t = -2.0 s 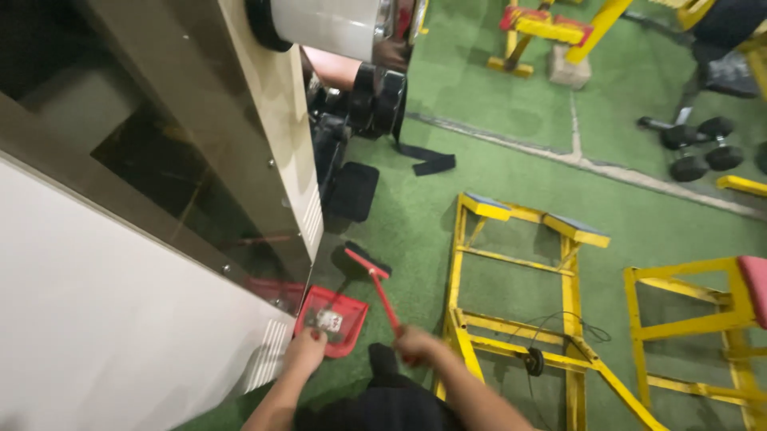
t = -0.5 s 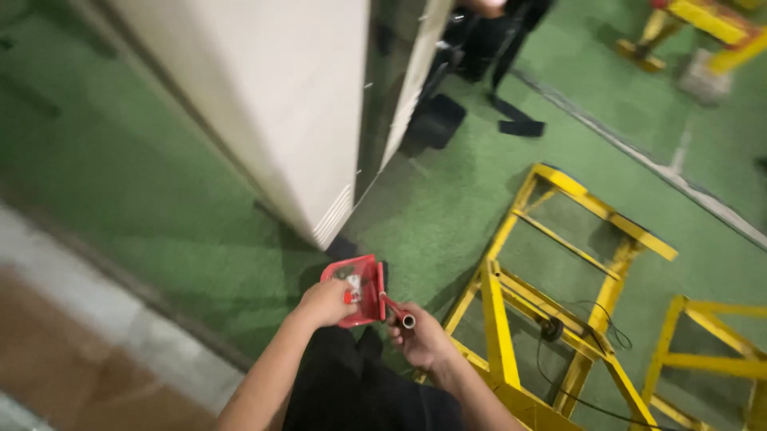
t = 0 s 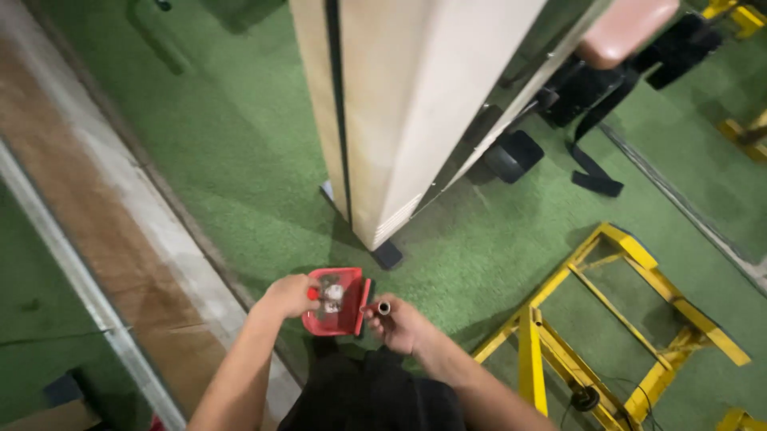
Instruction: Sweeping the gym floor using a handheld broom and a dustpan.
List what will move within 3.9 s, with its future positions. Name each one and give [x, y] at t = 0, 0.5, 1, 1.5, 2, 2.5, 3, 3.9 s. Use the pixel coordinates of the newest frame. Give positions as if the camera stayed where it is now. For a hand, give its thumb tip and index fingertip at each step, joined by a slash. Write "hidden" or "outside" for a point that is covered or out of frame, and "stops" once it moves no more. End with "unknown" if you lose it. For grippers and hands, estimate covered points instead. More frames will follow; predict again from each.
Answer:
red long-handled dustpan: [333, 300] [306, 296] [343, 264] [328, 264] [320, 256] [326, 258] [320, 257] [320, 257]
red broom with black bristles: [367, 309] [333, 277] [323, 268] [320, 263] [332, 245] [323, 237] [321, 237] [332, 197]
left hand: [317, 309]/[318, 292] [288, 269]/[293, 262] [326, 208]/[328, 206] [319, 205]/[338, 195] [316, 183]/[310, 150] [340, 196]/[333, 160] [337, 194]/[322, 168] [458, 278]/[475, 266]
right hand: [376, 298]/[368, 305] [352, 275]/[343, 277] [333, 275]/[326, 274] [345, 247]/[343, 248] [383, 199]/[359, 204] [379, 203]/[366, 204] [378, 241]/[374, 244] [449, 277]/[467, 252]

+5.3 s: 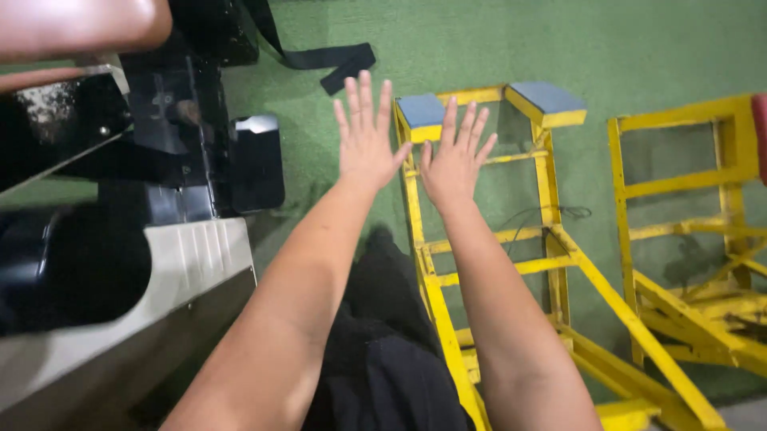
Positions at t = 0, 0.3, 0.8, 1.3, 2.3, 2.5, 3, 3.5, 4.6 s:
left hand: [412, 145]/[381, 81] [431, 75]/[411, 3] outside outside outside outside outside outside outside
right hand: [425, 143]/[457, 100] [437, 78]/[466, 28] outside outside outside outside outside outside outside

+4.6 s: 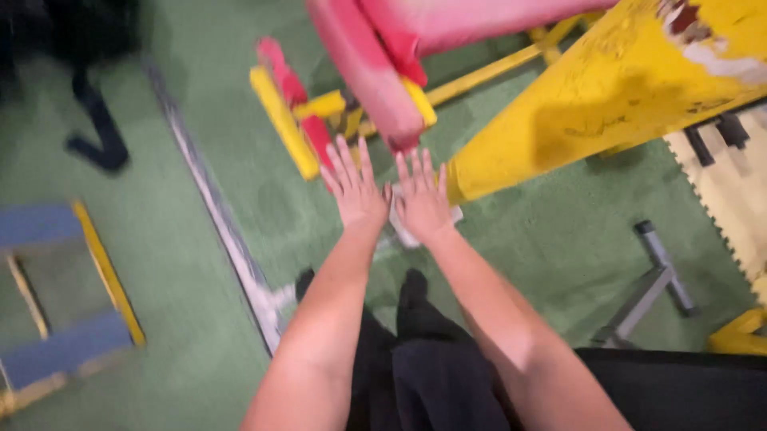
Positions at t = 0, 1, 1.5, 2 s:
left hand: [390, 182]/[357, 136] [413, 222]/[361, 204] [436, 235]/[385, 232] [477, 228]/[432, 252]
right hand: [397, 197]/[402, 154] [419, 211]/[395, 179] [429, 224]/[404, 193] [474, 226]/[443, 216]

